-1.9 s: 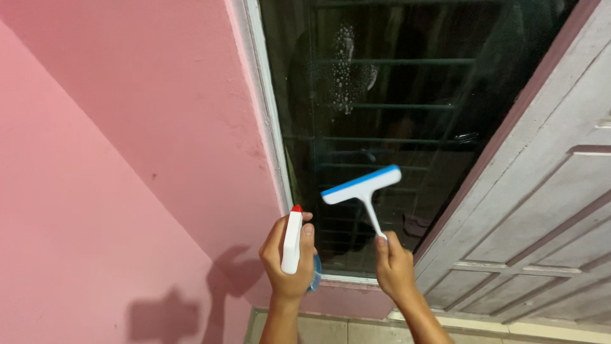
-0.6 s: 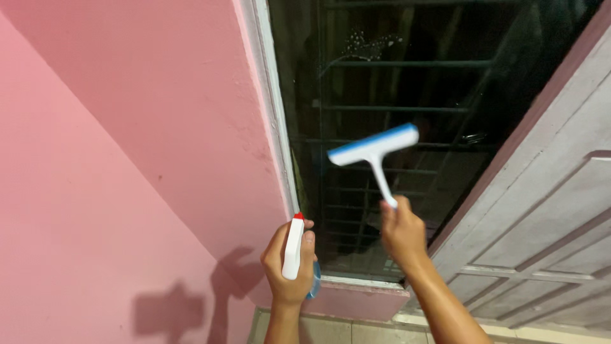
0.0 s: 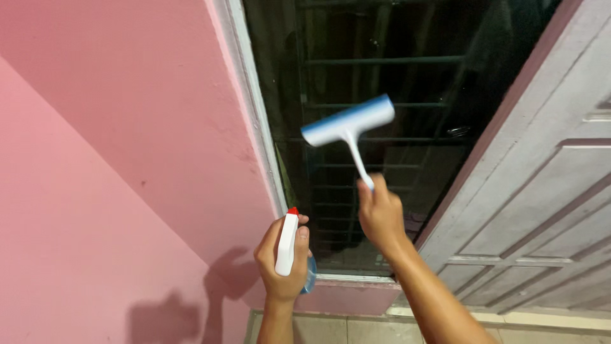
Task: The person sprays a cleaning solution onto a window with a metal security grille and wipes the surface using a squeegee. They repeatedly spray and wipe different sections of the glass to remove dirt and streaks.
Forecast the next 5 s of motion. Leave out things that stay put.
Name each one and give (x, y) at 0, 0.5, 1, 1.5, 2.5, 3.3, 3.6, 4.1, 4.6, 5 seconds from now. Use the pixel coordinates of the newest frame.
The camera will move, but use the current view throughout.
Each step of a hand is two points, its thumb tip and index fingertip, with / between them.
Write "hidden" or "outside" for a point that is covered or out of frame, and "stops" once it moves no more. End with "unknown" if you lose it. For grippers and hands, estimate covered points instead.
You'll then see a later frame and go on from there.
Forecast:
white and blue squeegee: (350, 134) (388, 175) (357, 93) (372, 76) (414, 157) (419, 167) (426, 136) (356, 142) (324, 31) (404, 129)
spray bottle with white head and red nozzle: (292, 251) (294, 253) (291, 247) (294, 247) (316, 246) (310, 247) (309, 247) (286, 226) (277, 223) (279, 230)
left hand: (303, 228)/(303, 219) (303, 232)/(304, 221) (308, 228)/(299, 212) (307, 225)/(300, 213) (327, 228)/(323, 211) (325, 231)/(323, 215) (324, 227)/(323, 215) (301, 203)/(298, 189) (290, 200)/(282, 188) (292, 204)/(286, 194)
right hand: (365, 181)/(369, 181) (387, 210)/(385, 218) (357, 156)/(358, 163) (367, 143)/(367, 154) (407, 197)/(400, 208) (415, 204)/(406, 216) (408, 194)/(423, 176) (354, 194)/(364, 166) (337, 130)/(348, 90) (384, 185)/(402, 157)

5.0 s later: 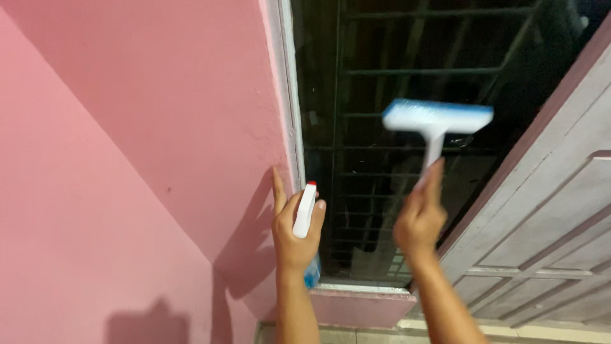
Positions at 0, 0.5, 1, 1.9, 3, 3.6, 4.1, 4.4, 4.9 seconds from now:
white and blue squeegee: (435, 132) (359, 149) (364, 70) (367, 201) (448, 38) (387, 120) (358, 139) (386, 64) (353, 178)
right hand: (412, 188)/(432, 160) (370, 200)/(377, 170) (370, 159)/(382, 130) (373, 245)/(377, 220) (415, 137)/(445, 101) (378, 187)/(394, 158) (352, 192)/(364, 163) (369, 148)/(388, 116) (355, 225)/(361, 202)

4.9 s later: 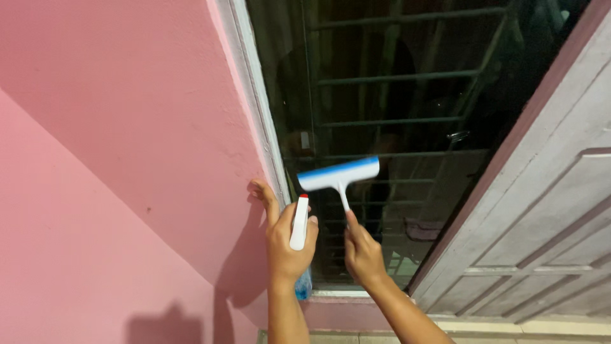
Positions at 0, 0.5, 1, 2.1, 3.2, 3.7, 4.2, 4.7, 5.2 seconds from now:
white and blue squeegee: (341, 184) (460, 37) (440, 157) (433, 8) (341, 110) (352, 11) (353, 205) (454, 70) (402, 217)
spray bottle with white head and red nozzle: (300, 239) (302, 242) (302, 243) (303, 241) (300, 247) (301, 245) (301, 246) (301, 245) (310, 262)
left hand: (313, 220)/(306, 208) (313, 221)/(307, 209) (314, 222)/(307, 211) (314, 220)/(308, 208) (310, 227)/(305, 214) (310, 225)/(305, 210) (314, 228)/(309, 215) (313, 226)/(306, 215) (323, 240)/(317, 229)
right hand: (347, 231)/(351, 207) (446, 131)/(467, 97) (428, 216)/(449, 189) (405, 113)/(436, 72) (338, 180)/(349, 147) (341, 116)/(361, 72) (361, 253)/(366, 228) (448, 144)/(432, 156) (406, 257)/(401, 265)

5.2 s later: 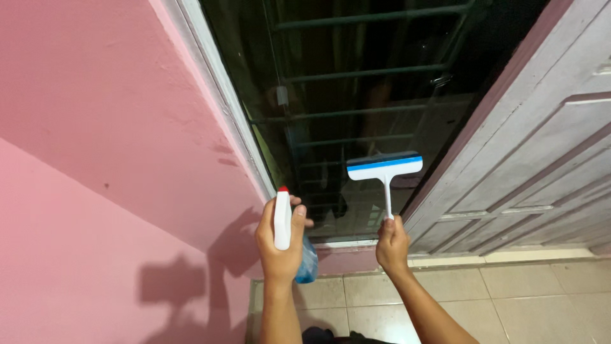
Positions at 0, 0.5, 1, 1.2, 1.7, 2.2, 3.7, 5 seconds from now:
white and blue squeegee: (386, 177) (422, 71) (380, 197) (430, 87) (392, 162) (406, 80) (303, 169) (416, 30)
spray bottle with white head and red nozzle: (288, 232) (296, 225) (294, 230) (296, 229) (296, 230) (259, 200) (244, 231) (267, 227)
left hand: (302, 208)/(295, 196) (312, 203)/(306, 191) (312, 208)/(306, 195) (312, 206)/(307, 195) (310, 208)/(306, 196) (267, 175)/(260, 162) (250, 205)/(250, 195) (278, 205)/(276, 191)
right hand: (389, 218)/(383, 225) (417, 138)/(404, 152) (385, 233)/(381, 235) (409, 159)/(425, 136) (387, 199)/(384, 205) (392, 154)/(386, 152) (313, 204)/(317, 205) (405, 116)/(393, 130)

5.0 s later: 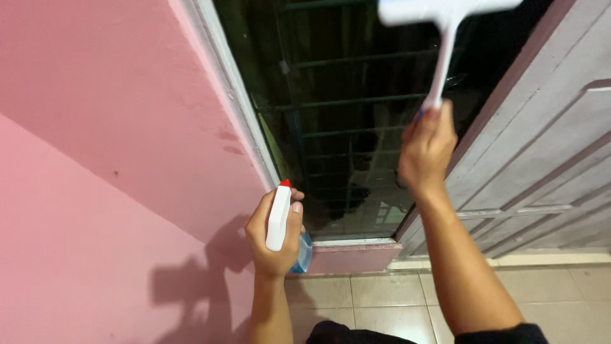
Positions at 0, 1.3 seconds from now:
white and blue squeegee: (449, 23) (403, 148)
spray bottle with white head and red nozzle: (284, 226) (307, 226)
left hand: (296, 205)/(293, 190) (323, 207)/(321, 193)
right hand: (432, 115)/(417, 129) (401, 194)/(391, 203)

